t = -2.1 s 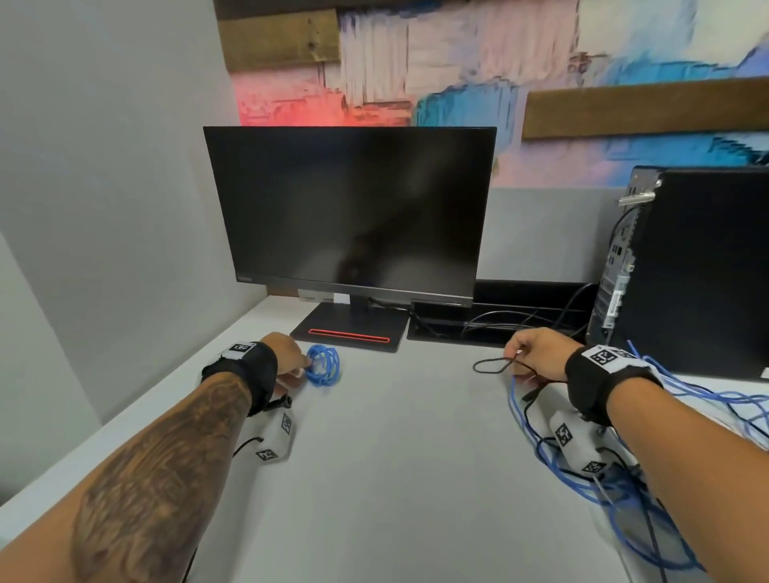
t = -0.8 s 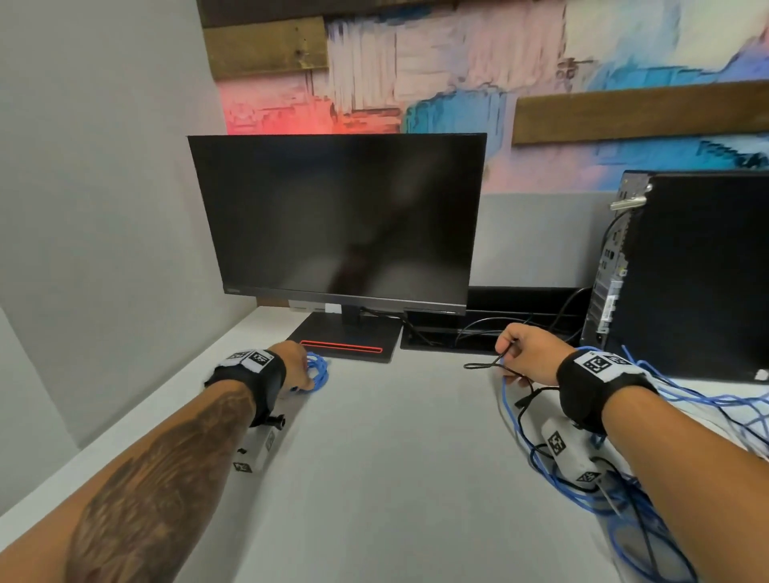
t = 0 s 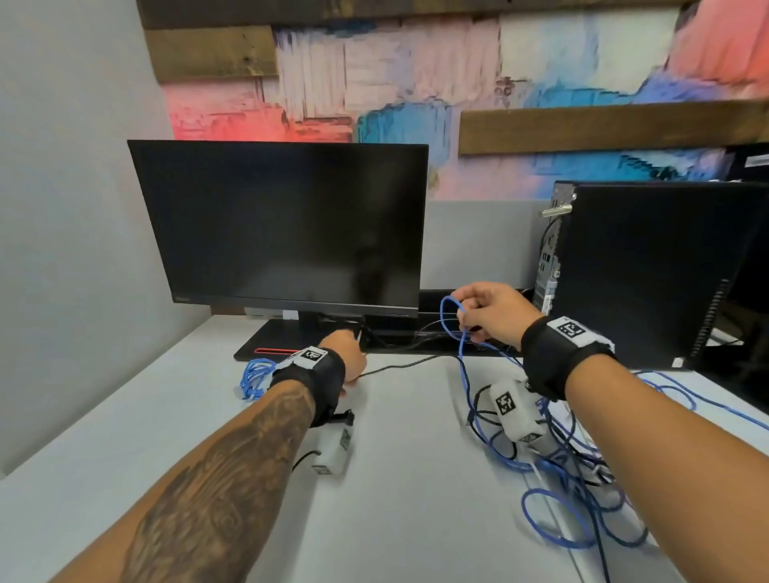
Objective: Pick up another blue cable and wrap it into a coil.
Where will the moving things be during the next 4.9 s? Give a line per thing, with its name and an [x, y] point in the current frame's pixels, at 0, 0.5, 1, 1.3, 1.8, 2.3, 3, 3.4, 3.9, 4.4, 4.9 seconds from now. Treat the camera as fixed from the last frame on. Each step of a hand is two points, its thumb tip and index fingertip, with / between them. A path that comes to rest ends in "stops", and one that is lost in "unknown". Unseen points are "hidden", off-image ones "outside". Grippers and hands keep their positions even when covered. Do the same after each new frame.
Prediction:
blue network cable: [461, 349] [452, 302] [419, 269] [433, 252] [498, 252] [401, 231] [339, 214] [298, 207] [332, 268] [356, 300] [368, 309]
thin black cable: [402, 364] [472, 419] [472, 419] [472, 419] [472, 419] [472, 419] [472, 419] [472, 419] [398, 391] [358, 377] [358, 377]
tangle of blue, black and white cables: [559, 463] [561, 452] [525, 455] [517, 442] [542, 439] [514, 448] [469, 445] [469, 445] [477, 442] [456, 365] [456, 365]
left hand: [355, 361]/[359, 362] [465, 316]/[462, 309] [416, 252]/[432, 259] [425, 226]/[435, 230] [489, 316]/[496, 314] [387, 217]/[406, 222] [318, 182]/[339, 189] [273, 178]/[297, 185] [318, 245]/[337, 264] [355, 284]/[370, 302] [343, 350]/[351, 337]
right hand: [462, 320]/[452, 303] [457, 274]/[445, 261] [462, 344]/[469, 355] [441, 309]/[448, 334] [461, 273]/[468, 282] [495, 395]/[488, 380] [386, 333]/[386, 325] [402, 361]/[409, 350] [444, 431]/[451, 431] [426, 307]/[433, 299] [394, 278]/[394, 288]

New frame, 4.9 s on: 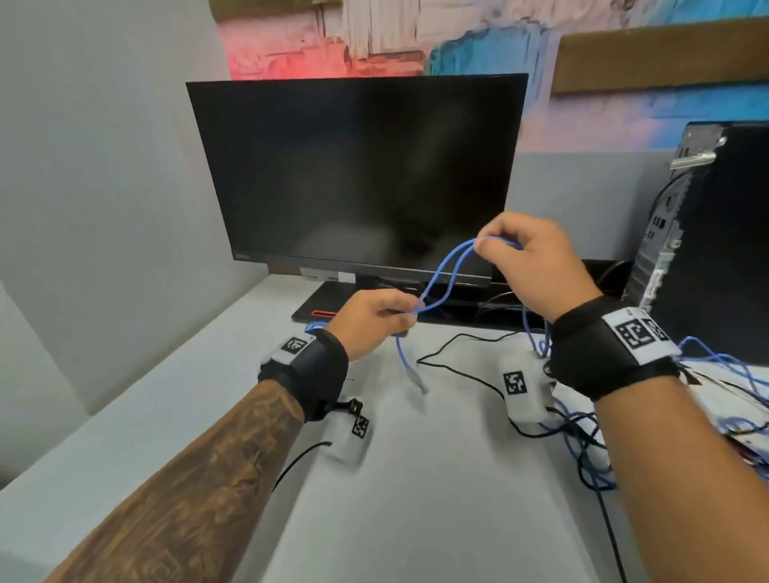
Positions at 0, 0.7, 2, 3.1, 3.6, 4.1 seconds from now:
blue network cable: [442, 276] [400, 303] [415, 318] [419, 312] [360, 322] [404, 310]
left hand: [410, 321]/[418, 306] [378, 286]/[386, 297] [408, 313]/[429, 328] [410, 319]/[436, 328] [343, 297]/[356, 285] [398, 310]/[423, 316]
right hand: [479, 242]/[478, 253] [409, 306]/[423, 321] [414, 305]/[420, 313] [437, 273]/[434, 268] [380, 351]/[377, 357] [424, 282]/[429, 289]

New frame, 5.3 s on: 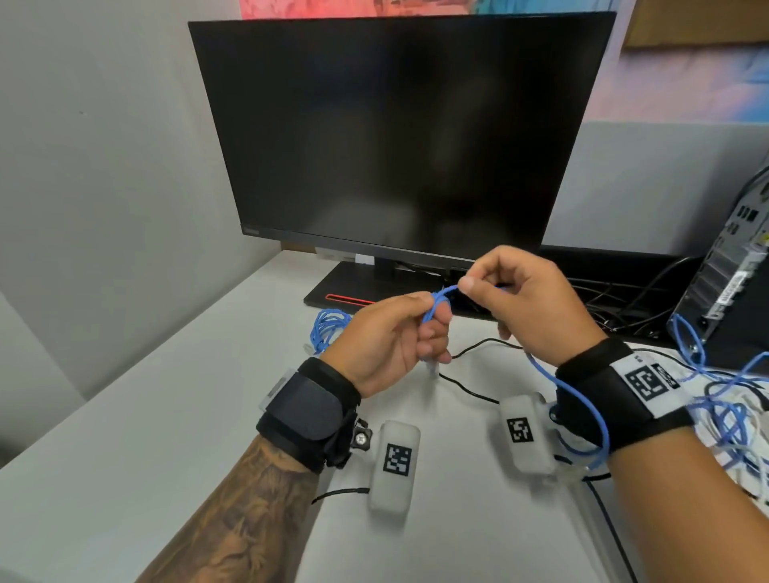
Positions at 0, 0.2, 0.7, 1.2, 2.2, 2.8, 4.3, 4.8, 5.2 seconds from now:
blue network cable: [435, 305] [406, 306] [396, 307] [432, 311] [421, 310] [435, 325] [451, 342] [436, 317] [434, 320]
left hand: [433, 298]/[449, 316] [385, 279]/[396, 276] [388, 281]/[412, 289] [418, 285]/[429, 312] [398, 281]/[412, 302] [418, 297]/[429, 315] [454, 314]/[462, 331] [422, 294]/[441, 305] [421, 296]/[439, 293]
right hand: [466, 281]/[471, 285] [429, 325]/[412, 316] [408, 329]/[422, 349] [438, 322]/[427, 317] [452, 305]/[441, 309] [456, 298]/[440, 286] [457, 285]/[448, 294] [498, 255]/[503, 247] [454, 293]/[432, 298]

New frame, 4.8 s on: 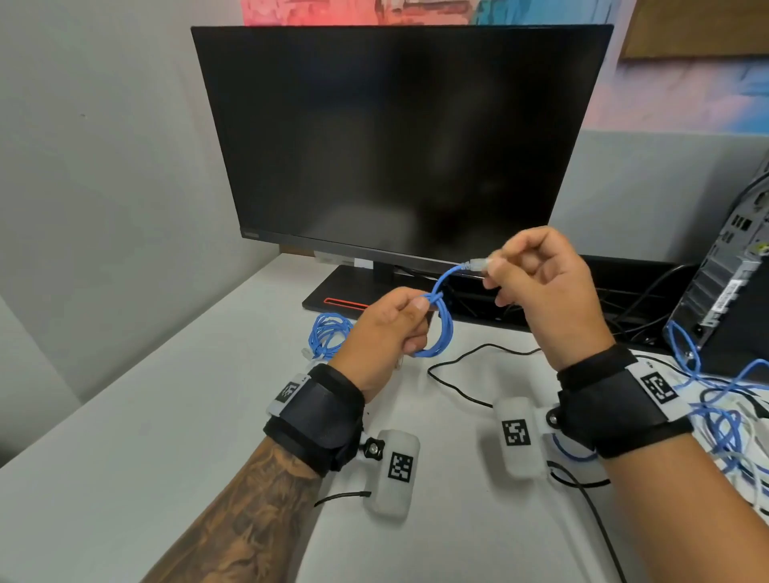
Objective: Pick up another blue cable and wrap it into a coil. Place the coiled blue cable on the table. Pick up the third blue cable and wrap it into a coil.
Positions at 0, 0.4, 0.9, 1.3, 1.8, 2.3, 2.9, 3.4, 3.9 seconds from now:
blue network cable: [435, 322] [436, 326] [461, 345] [448, 333] [451, 370] [413, 379] hidden hidden hidden
long blue network cable: hidden hidden hidden hidden hidden [589, 421] [607, 255] [592, 242] [556, 244]
tangle of blue, black and white cables: [721, 418] [721, 418] [721, 418] [721, 418] [721, 418] [690, 473] outside outside [704, 503]
left hand: [421, 300]/[440, 310] [420, 301]/[438, 298] [443, 310]/[459, 280] [426, 273]/[433, 266] [425, 317]/[430, 320] [396, 340]/[399, 332] [584, 315]/[586, 330] [656, 312]/[621, 284] [590, 269]/[611, 271]
right hand: [497, 261]/[502, 254] [453, 299]/[432, 303] [452, 299]/[435, 310] [452, 297]/[473, 301] [479, 336]/[494, 348] [611, 405]/[607, 371] [650, 232]/[667, 233] [604, 190]/[629, 190] [597, 311]/[619, 307]

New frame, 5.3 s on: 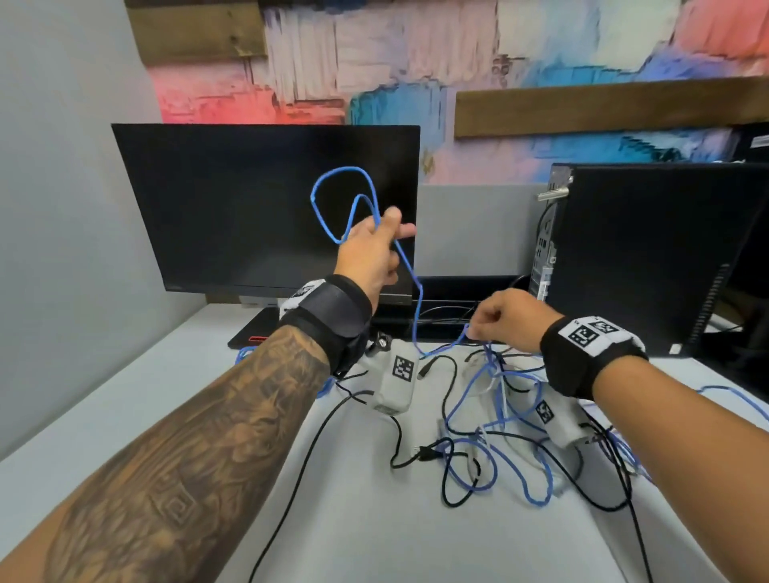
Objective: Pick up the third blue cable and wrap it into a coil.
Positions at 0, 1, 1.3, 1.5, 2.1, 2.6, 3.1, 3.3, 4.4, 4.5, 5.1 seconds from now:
long blue network cable: [367, 228] [380, 215] [368, 195] [373, 224] [397, 270] [359, 226] [391, 252] [433, 275] [365, 242] [358, 238] [352, 240]
tangle of blue, black and white cables: [511, 421] [525, 429] [511, 426] [503, 424] [491, 429] [499, 426] [496, 424] [506, 421] [533, 418] [536, 418] [520, 429]
left hand: [391, 214]/[402, 232] [400, 206]/[408, 219] [394, 183]/[404, 199] [399, 218]/[403, 238] [435, 282]/[447, 297] [391, 220]/[405, 233] [426, 263]/[430, 275] [475, 291]/[474, 309] [396, 247]/[404, 259] [396, 245]/[405, 257] [389, 227]/[400, 245]
right hand: [468, 332]/[481, 339] [527, 378]/[514, 377] [469, 350]/[462, 354] [467, 301]/[465, 310] [449, 309]/[448, 309] [506, 353]/[495, 345] [475, 314]/[473, 325] [484, 311]/[478, 319] [533, 354]/[539, 372] [526, 362]/[533, 364] [492, 347]/[491, 344]

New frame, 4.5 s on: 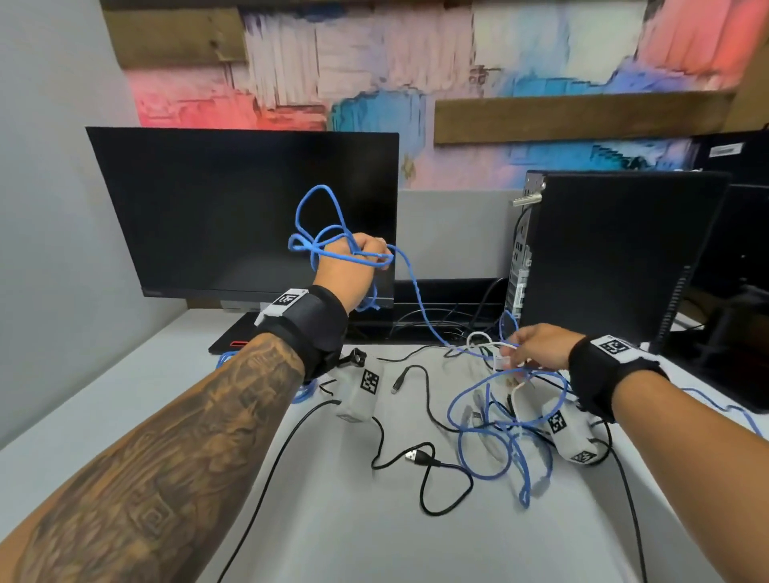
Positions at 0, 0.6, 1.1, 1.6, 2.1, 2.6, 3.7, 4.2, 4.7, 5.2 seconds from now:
long blue network cable: [339, 243] [333, 244] [297, 221] [289, 275] [325, 291] [306, 284] [364, 359] [343, 352] [324, 351] [329, 308]
thin black cable: [423, 458] [423, 458] [423, 458] [423, 458] [423, 458] [368, 475] [538, 484] hidden hidden hidden
tangle of blue, black and white cables: [511, 415] [496, 425] [510, 429] [412, 481] [540, 438] [526, 364] stops
left hand: [376, 249]/[385, 261] [368, 232]/[380, 249] [317, 209]/[332, 224] [317, 293]/[316, 311] [333, 314]/[337, 330] [317, 308]/[322, 315] [376, 382]/[365, 365] [327, 294]/[329, 314] [287, 282]/[297, 273] [321, 309]/[336, 319]
right hand: [504, 362]/[510, 364] [471, 348]/[470, 345] [502, 355]/[512, 362] [377, 429]/[360, 415] [495, 371]/[500, 373] [366, 437]/[363, 426] [425, 256]/[424, 255] [375, 307]/[371, 297] [336, 356]/[336, 362] [347, 286]/[343, 276]

